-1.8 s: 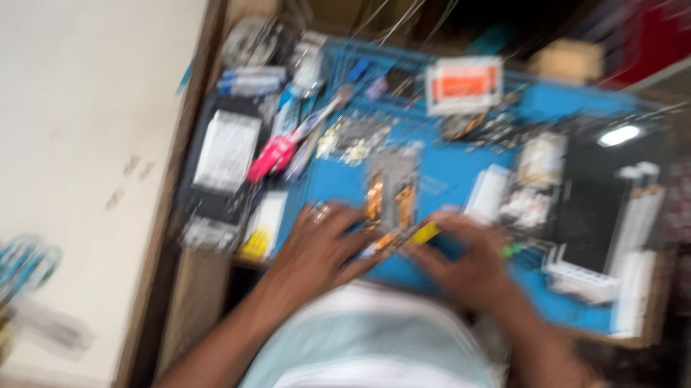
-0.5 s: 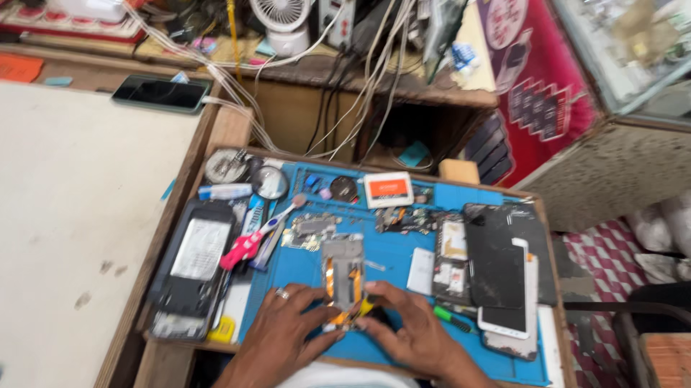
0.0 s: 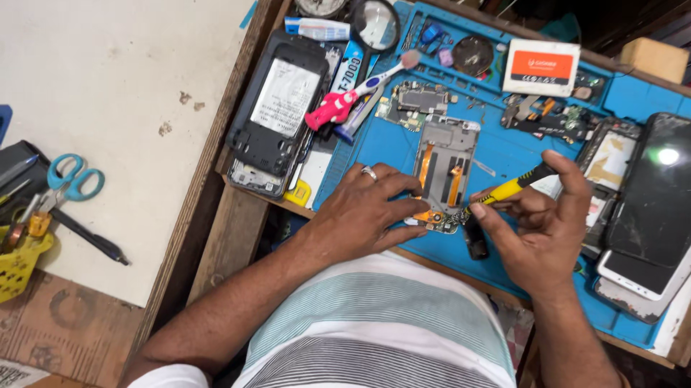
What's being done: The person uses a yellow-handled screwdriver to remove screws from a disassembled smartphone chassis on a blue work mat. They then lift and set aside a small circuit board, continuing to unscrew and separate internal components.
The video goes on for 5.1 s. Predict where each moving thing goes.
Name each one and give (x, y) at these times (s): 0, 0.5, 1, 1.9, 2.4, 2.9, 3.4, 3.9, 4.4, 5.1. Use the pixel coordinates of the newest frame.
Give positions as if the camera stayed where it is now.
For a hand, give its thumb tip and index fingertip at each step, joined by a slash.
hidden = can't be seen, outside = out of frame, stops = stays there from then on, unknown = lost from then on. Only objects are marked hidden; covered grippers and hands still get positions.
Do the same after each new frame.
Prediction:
yellow and black screwdriver: (510, 188) (510, 188) (522, 188) (511, 191) (523, 187) (513, 188) (514, 194) (523, 169) stops
left hand: (422, 238)/(423, 210) (420, 242)/(421, 213) (427, 243)/(430, 216) (425, 241)/(428, 214) (424, 244)/(426, 216) (436, 242)/(431, 227) (454, 250)/(433, 227) (423, 242)/(428, 216) stops
right hand: (481, 209)/(542, 155) (487, 205)/(551, 163) (496, 209)/(558, 169) (486, 206)/(548, 165) (496, 204)/(562, 163) (489, 200)/(557, 160) (493, 207)/(561, 169) (510, 190)/(541, 143) (454, 240)/(463, 215) (453, 242)/(461, 214)

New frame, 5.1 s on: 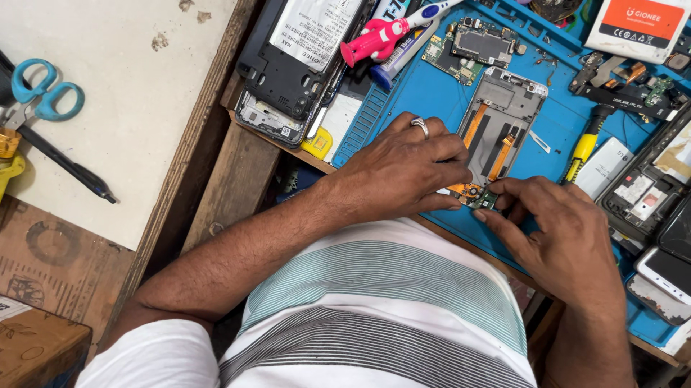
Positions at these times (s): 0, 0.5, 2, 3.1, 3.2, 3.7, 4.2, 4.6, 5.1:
small green circuit board: (484, 198) (486, 203) (481, 204) (487, 188) (488, 186) (487, 193) (572, 227) (540, 238) (522, 195)
left hand: (453, 215)/(461, 186) (454, 215)/(463, 188) (458, 220)/(469, 189) (466, 192)/(470, 184) (469, 188)/(471, 185) (471, 196)/(470, 195) (460, 142)/(476, 94) (476, 159)/(491, 147) (506, 205)/(506, 163)
right hand: (482, 217)/(495, 187) (480, 221)/(500, 195) (487, 223)/(493, 193) (490, 213)/(509, 179) (487, 210)/(500, 177) (491, 201)/(496, 185) (571, 241)/(581, 226) (540, 260)/(551, 232) (534, 200)/(551, 171)

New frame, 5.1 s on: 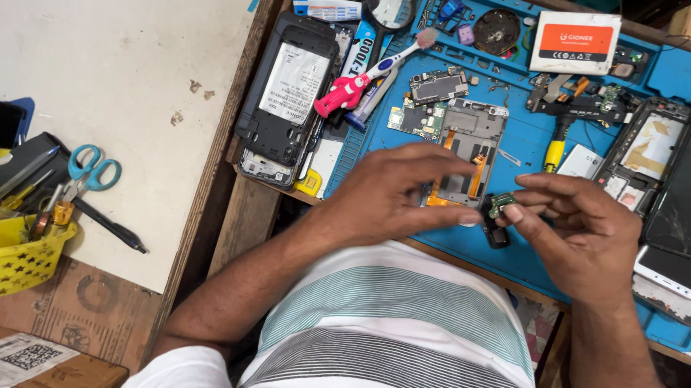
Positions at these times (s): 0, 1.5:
small green circuit board: (501, 207) (416, 110)
left hand: (469, 217)/(466, 180) (445, 209)/(439, 137)
right hand: (516, 210)/(527, 181) (472, 240)/(480, 226)

